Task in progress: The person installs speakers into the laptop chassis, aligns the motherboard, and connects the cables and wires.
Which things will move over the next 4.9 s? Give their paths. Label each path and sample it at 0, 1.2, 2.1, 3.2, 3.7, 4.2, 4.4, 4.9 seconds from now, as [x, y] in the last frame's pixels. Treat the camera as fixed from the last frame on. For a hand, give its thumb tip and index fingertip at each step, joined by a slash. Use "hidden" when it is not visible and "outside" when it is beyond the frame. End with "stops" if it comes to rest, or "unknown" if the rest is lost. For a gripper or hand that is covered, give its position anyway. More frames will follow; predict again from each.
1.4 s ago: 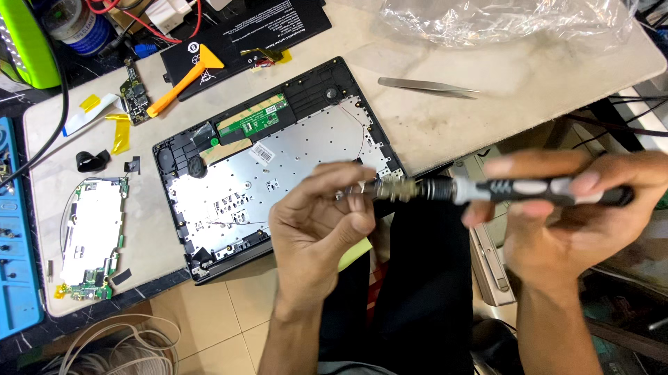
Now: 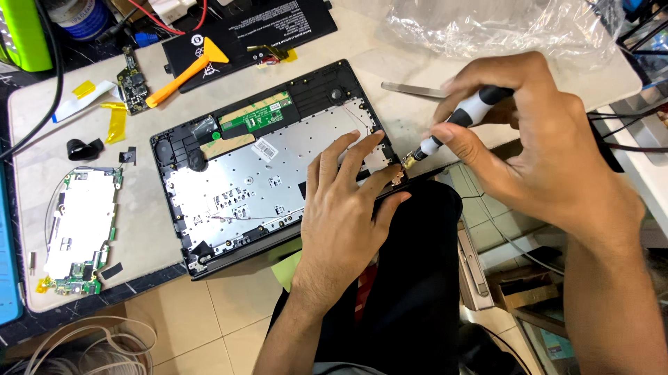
black and white screwdriver: [464, 115] [453, 126] [443, 133] [452, 133] [461, 148] [356, 200] [343, 181] [394, 83]
left hand: [408, 193]/[398, 170] [406, 199]/[395, 174] [406, 197]/[393, 175] [405, 201]/[391, 172] [344, 194]/[336, 175] [230, 290]/[240, 267] [220, 297]/[179, 251] [199, 180]/[149, 148]
right hand: [436, 131]/[460, 84] [413, 159]/[460, 126] [402, 173]/[448, 126] [422, 169]/[429, 131] [447, 155]/[449, 137] [335, 258]/[328, 228] [324, 235]/[322, 207] [387, 94]/[409, 95]

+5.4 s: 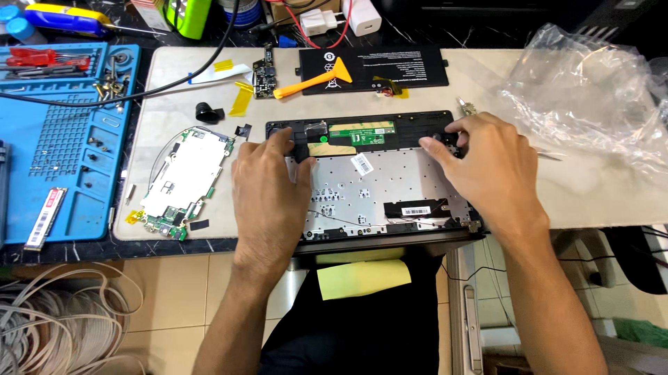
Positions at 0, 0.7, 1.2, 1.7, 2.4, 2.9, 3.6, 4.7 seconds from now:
small black oval speaker: [300, 152] [303, 154] [312, 135] [308, 135] [295, 139] [292, 140] [280, 140] [270, 139]
small black oval speaker: [443, 139] [454, 145] [452, 120] [443, 122] stops
left hand: [311, 161]/[288, 128] [307, 156]/[289, 128] [317, 138]/[293, 107] [311, 138]/[288, 105] [297, 139]/[272, 111] [295, 142]/[269, 115] [282, 139]/[256, 115] [275, 137]/[247, 117]
right hand: [425, 141]/[449, 132] [445, 131]/[448, 141] [455, 119]/[454, 118] [444, 117]/[448, 119] [439, 123]/[443, 125] [443, 130]/[438, 121] [455, 129]/[439, 116] [454, 122]/[440, 114]

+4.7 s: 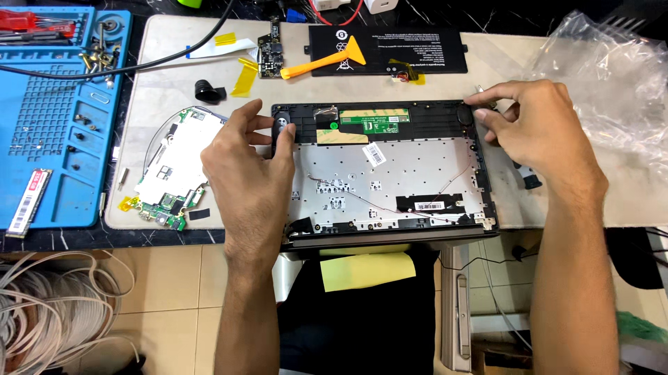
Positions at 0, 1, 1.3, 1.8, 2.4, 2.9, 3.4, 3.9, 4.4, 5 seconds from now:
left hand: [291, 124]/[260, 101] [294, 115]/[275, 96] [295, 120]/[288, 113] [270, 132]/[275, 106] [265, 130]/[270, 107] [267, 133]/[270, 109] [275, 139]/[270, 112] [273, 138]/[270, 129] [272, 140]/[274, 127] [269, 142]/[266, 127]
right hand: [481, 114]/[465, 105] [478, 115]/[470, 118] [478, 112]/[474, 106] [303, 138]/[298, 116] [298, 136]/[289, 113] [293, 137]/[284, 111] [291, 135]/[284, 115] [284, 135]/[282, 114] stops

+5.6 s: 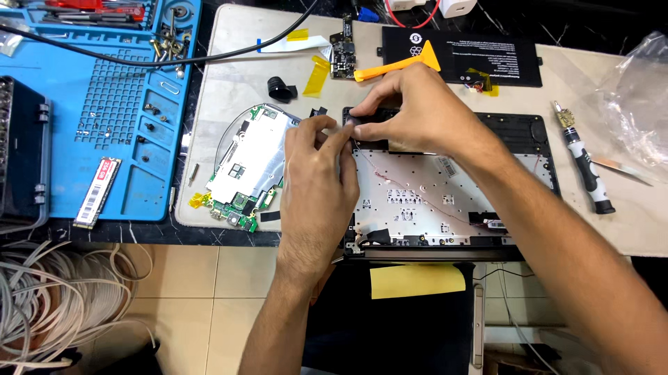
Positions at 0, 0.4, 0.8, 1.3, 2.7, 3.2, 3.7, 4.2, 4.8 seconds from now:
thin red speaker wire: [436, 208] [436, 208] [436, 208] [452, 216] [460, 198] [464, 193] [456, 193] [443, 193] [416, 193]
left hand: [345, 144]/[348, 122] [348, 147]/[350, 120] [350, 148]/[353, 122] [471, 239]/[478, 210] [467, 228]/[478, 202] [479, 244]/[495, 225] [453, 238]/[446, 191] [361, 201]/[378, 167] [358, 176]/[381, 158]
right hand: [353, 133]/[351, 116] [356, 137]/[354, 120] [373, 127]/[367, 108] [504, 240]/[481, 208] [500, 257]/[491, 240] [538, 240]/[532, 236] [563, 224]/[557, 209] [548, 225]/[522, 210] [460, 218]/[429, 192]

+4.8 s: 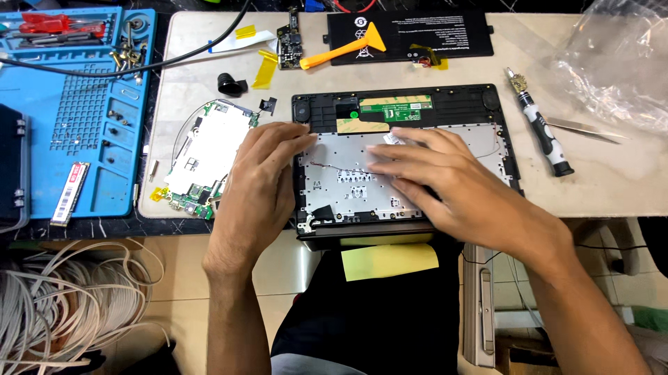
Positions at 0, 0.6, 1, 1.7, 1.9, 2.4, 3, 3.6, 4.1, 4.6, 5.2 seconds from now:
thin red speaker wire: [371, 173] [337, 170] [391, 172] stops
left hand: [290, 156]/[313, 138] [278, 163]/[305, 149] [304, 145]/[303, 107] [311, 116]/[302, 81] [309, 113]/[302, 84] [308, 114]/[304, 87] [314, 110]/[306, 85] [313, 108]/[303, 85] [315, 109]/[307, 87] [299, 127]/[302, 100] [326, 152]/[320, 114]
right hand: [397, 189]/[366, 167] [357, 195]/[336, 162] [512, 125]/[483, 95] [482, 102]/[488, 82] [486, 100]/[490, 87] [482, 102]/[486, 89] [483, 101]/[490, 90] [485, 100]/[493, 90] [482, 104]/[491, 92] [460, 122]/[457, 105] [380, 151]/[380, 108]

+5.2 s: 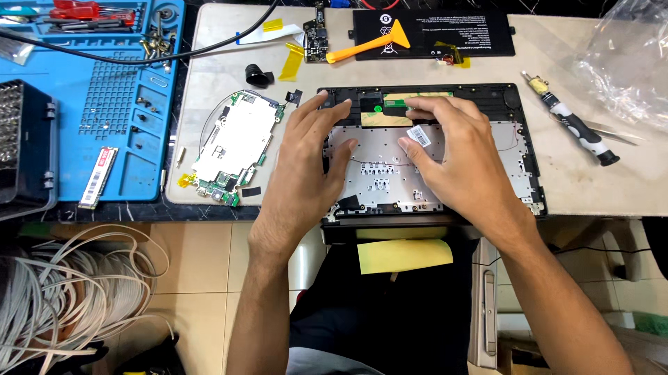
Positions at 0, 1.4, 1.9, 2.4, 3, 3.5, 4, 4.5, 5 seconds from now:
green motherboard with silver shield: [236, 146] [236, 146] [236, 146] [236, 146] [237, 139] [239, 141] [241, 142] [227, 140] [198, 123]
left hand: [351, 141]/[348, 104] [355, 143]/[362, 101] [354, 144]/[357, 96] [264, 154]/[210, 110] [266, 153]/[199, 113] [264, 153]/[202, 111] [267, 155]/[200, 110] [255, 161]/[177, 113] [211, 144]/[150, 103]
right hand: [403, 143]/[405, 101] [396, 143]/[390, 116] [392, 142]/[386, 107] [381, 143]/[376, 96] [367, 137]/[360, 96] [392, 120]/[387, 87] [391, 186]/[380, 164] [382, 179]/[371, 155] [362, 180]/[350, 156]

